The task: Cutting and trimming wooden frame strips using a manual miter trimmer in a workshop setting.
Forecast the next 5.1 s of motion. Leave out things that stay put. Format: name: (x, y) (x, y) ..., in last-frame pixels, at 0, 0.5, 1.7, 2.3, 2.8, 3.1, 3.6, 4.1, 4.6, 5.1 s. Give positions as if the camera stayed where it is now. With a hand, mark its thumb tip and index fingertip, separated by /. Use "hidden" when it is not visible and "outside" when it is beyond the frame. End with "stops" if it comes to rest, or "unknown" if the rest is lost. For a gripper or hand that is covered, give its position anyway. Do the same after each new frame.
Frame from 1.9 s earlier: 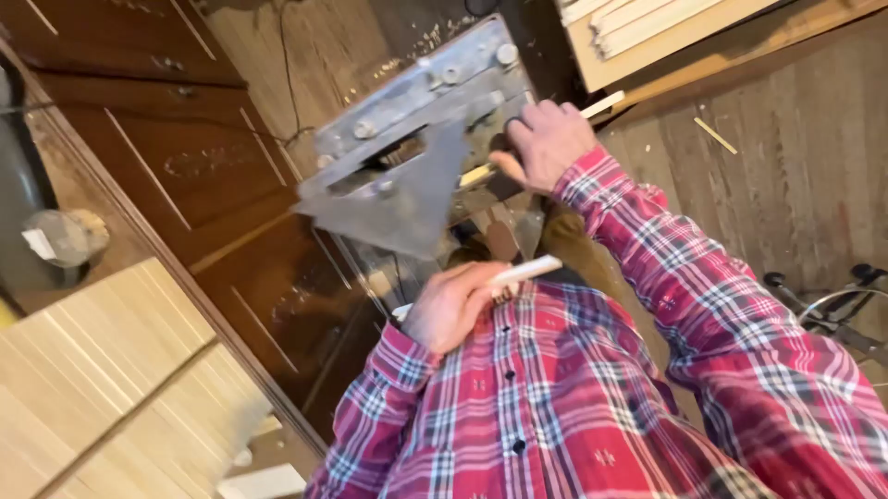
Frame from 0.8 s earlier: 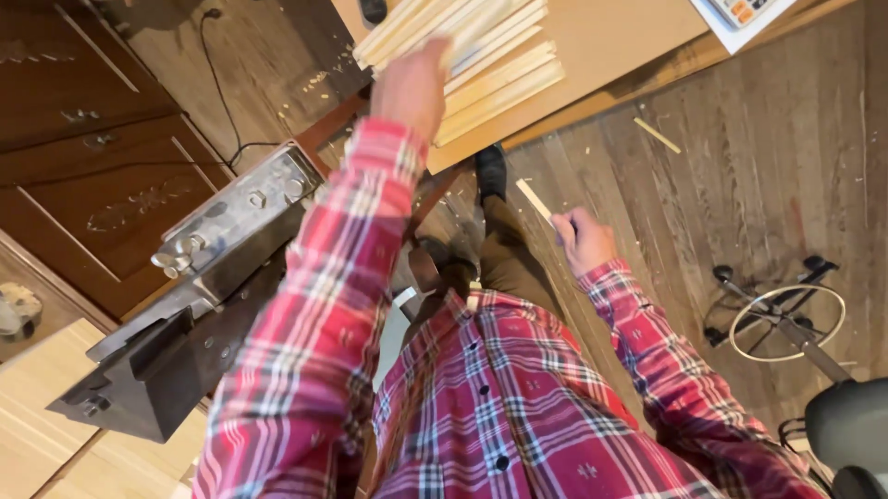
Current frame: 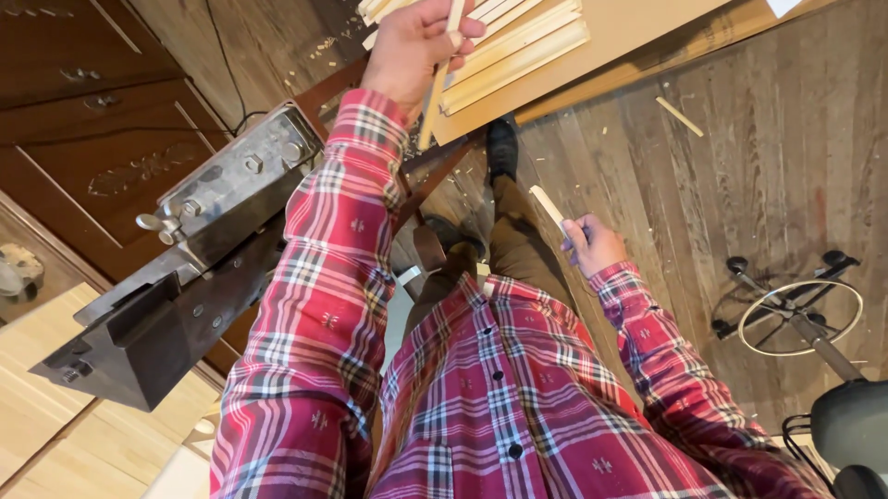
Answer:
pale mitered wooden strip: (441, 69) hidden (493, 45) (489, 43) (514, 50) (514, 52) (506, 68) stops
pale mitered wooden strip: (558, 220) (562, 223) (571, 210) (569, 212) (567, 212) (568, 212) (572, 204) (571, 197) (613, 191) (539, 227)
bundle of pale wooden strips: (513, 64) (513, 64) (510, 69) (515, 70) (526, 83) (524, 86) (525, 93) (531, 106) (546, 117) (498, 214)
left hand: (459, 36)/(476, 7) (443, 6)/(430, 7) (517, 87)/(512, 31) (511, 86)/(511, 33) (512, 95)/(520, 49) (513, 97)/(520, 49) (525, 108)/(515, 58) (521, 108)/(521, 68) (553, 127)/(549, 94) (495, 253)/(501, 206)
right hand: (567, 224)/(572, 235) (571, 229)/(575, 242) (562, 222)/(571, 229) (562, 223)/(569, 233) (560, 223)/(568, 231) (560, 223)/(569, 232) (564, 217)/(569, 230) (561, 209)/(565, 223) (595, 182)/(582, 195) (521, 219)/(507, 193)

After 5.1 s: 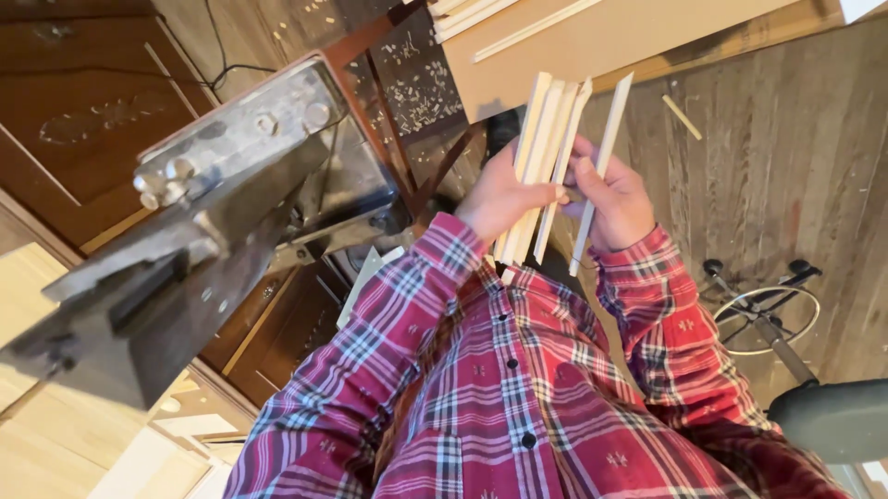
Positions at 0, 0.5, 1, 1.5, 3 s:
pale mitered wooden strip: (599, 173) (531, 260) (503, 280) (503, 277) (562, 221)
bundle of pale wooden strips: (541, 169) (490, 231) (483, 255) (485, 249) (536, 190)
left hand: (561, 192)/(568, 144) (455, 270)/(474, 232) (479, 314)/(453, 266) (448, 297)/(451, 261) (552, 228)/(556, 181)
right hand: (585, 162)/(565, 138) (521, 243)/(493, 225) (488, 272)/(468, 246) (495, 264)/(470, 248) (576, 196)/(542, 175)

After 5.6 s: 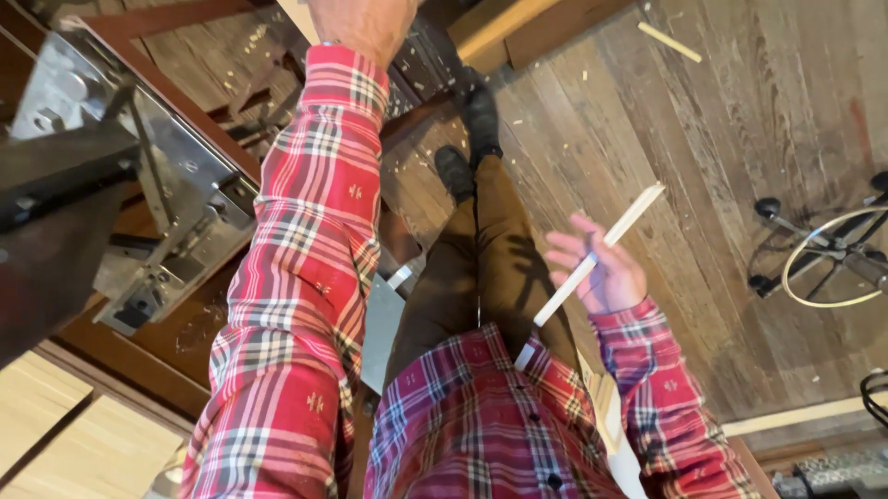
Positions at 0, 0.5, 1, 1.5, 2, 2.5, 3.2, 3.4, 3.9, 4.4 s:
pale mitered wooden strip: (598, 254) (627, 145) (638, 91) (686, 41) (728, 63) (437, 274) (285, 363) (274, 373) (216, 397) (186, 408)
pale mitered wooden strip: (670, 42) (670, 42) (670, 42) (669, 5) (697, 6) (401, 232) (422, 236) (420, 220) (248, 334) (152, 381)
right hand: (603, 235)/(576, 219) (644, 155)/(644, 143) (626, 77)/(629, 69) (666, 41)/(656, 28) (712, 58)/(665, 47) (473, 264)/(447, 248) (453, 283)/(455, 250) (459, 263)/(460, 240) (282, 357)/(277, 337) (181, 382)/(170, 360)

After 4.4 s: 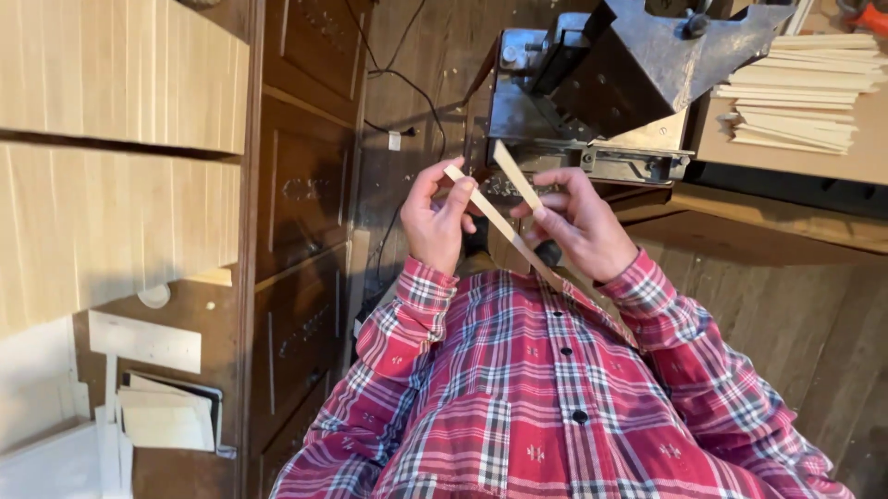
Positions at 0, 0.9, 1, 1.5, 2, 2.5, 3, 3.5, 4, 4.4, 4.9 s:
pale mitered wooden strip: (502, 226) (500, 204) (499, 205) (502, 206) (513, 219) (581, 261) (509, 134) (499, 123) (486, 127) (471, 142) (471, 148)
pale mitered wooden strip: (523, 187) (507, 198) (507, 199) (509, 200) (518, 216) (584, 259) (511, 134) (502, 125) (490, 128) (476, 142) (477, 148)
left hand: (466, 180)/(460, 160) (495, 195)/(482, 173) (496, 195)/(483, 174) (498, 197)/(485, 176) (504, 204)/(486, 180) (505, 268)/(514, 261) (435, 143)/(440, 133) (433, 130)/(441, 119) (428, 136)/(427, 106) (405, 153)/(398, 137) (408, 147)/(406, 134)
right hand: (542, 208)/(537, 188) (525, 228)/(528, 210) (525, 228)/(527, 210) (523, 233)/(528, 211) (541, 241)/(539, 205) (551, 269)/(546, 246) (464, 178)/(473, 122) (447, 147)/(469, 106) (449, 158)/(467, 114) (429, 179)/(448, 130) (430, 190)/(451, 139)

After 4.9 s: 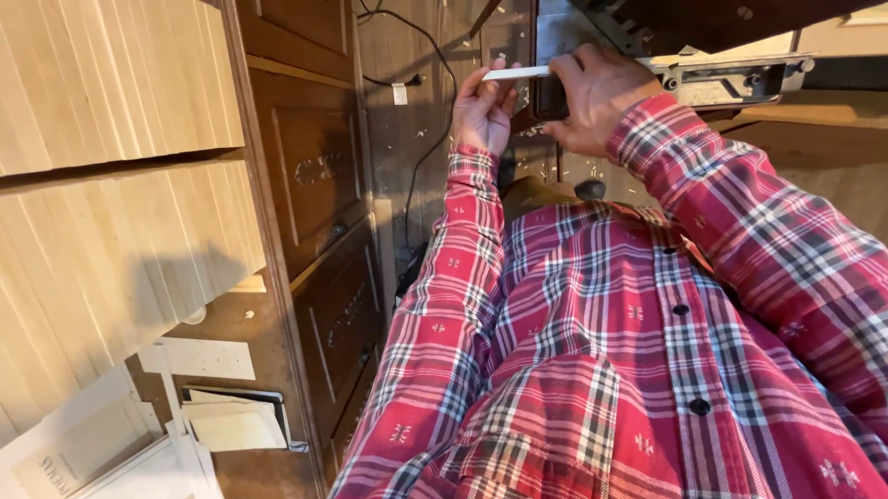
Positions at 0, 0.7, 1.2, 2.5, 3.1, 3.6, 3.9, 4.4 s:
pale mitered wooden strip: (580, 68) (570, 69) (572, 69) (578, 26) (565, 34) stops
pale mitered wooden strip: (583, 67) (573, 68) (575, 67) (580, 24) (567, 32) stops
left hand: (490, 83)/(484, 67) (481, 88)/(473, 72) (479, 86)/(474, 71) (503, 34)/(526, 23) (498, 38)/(523, 25) (492, 37)/(524, 23) (495, 37)/(523, 24) (499, 33)/(525, 21)
right hand: (549, 128)/(565, 61) (546, 128)/(559, 61) (553, 128)/(559, 60) (507, 60)/(547, 16) (509, 59)/(547, 6) (508, 60)/(547, 9) (509, 60)/(545, 10) (507, 63)/(543, 15)

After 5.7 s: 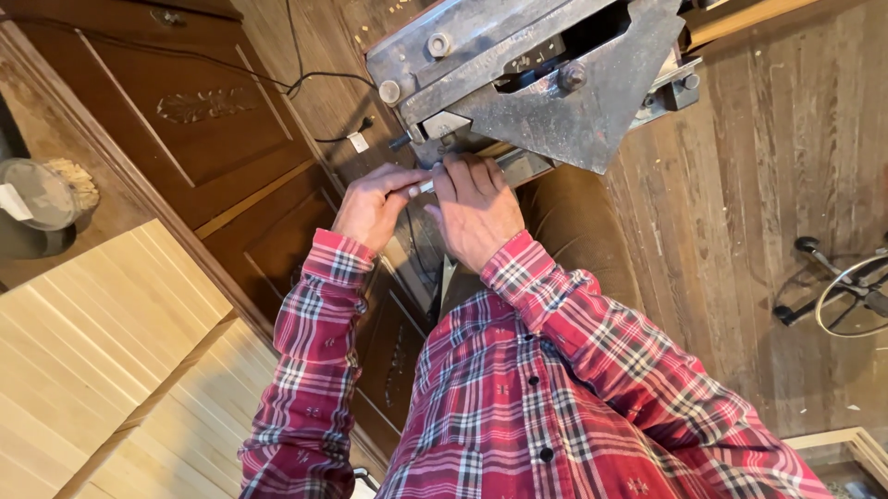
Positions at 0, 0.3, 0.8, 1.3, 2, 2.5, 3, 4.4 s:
pale mitered wooden strip: (469, 171) (468, 171) (470, 170) (472, 171) (467, 173) (467, 171) (469, 163) (691, 252)
pale mitered wooden strip: (470, 168) (470, 169) (472, 167) (474, 168) (469, 170) (468, 168) (470, 161) (701, 255)
left hand: (406, 195)/(427, 174) (409, 195)/(428, 174) (409, 193)/(428, 173) (413, 193)/(424, 179) (410, 193)/(425, 174) (411, 191)/(424, 174) (413, 191)/(426, 176) (644, 289)/(659, 274)
right hand: (429, 213)/(438, 170) (429, 214)/(439, 171) (430, 218)/(439, 168) (433, 219)/(440, 174) (432, 224)/(439, 171) (432, 226)/(440, 168) (434, 223)/(441, 167) (730, 241)/(703, 225)

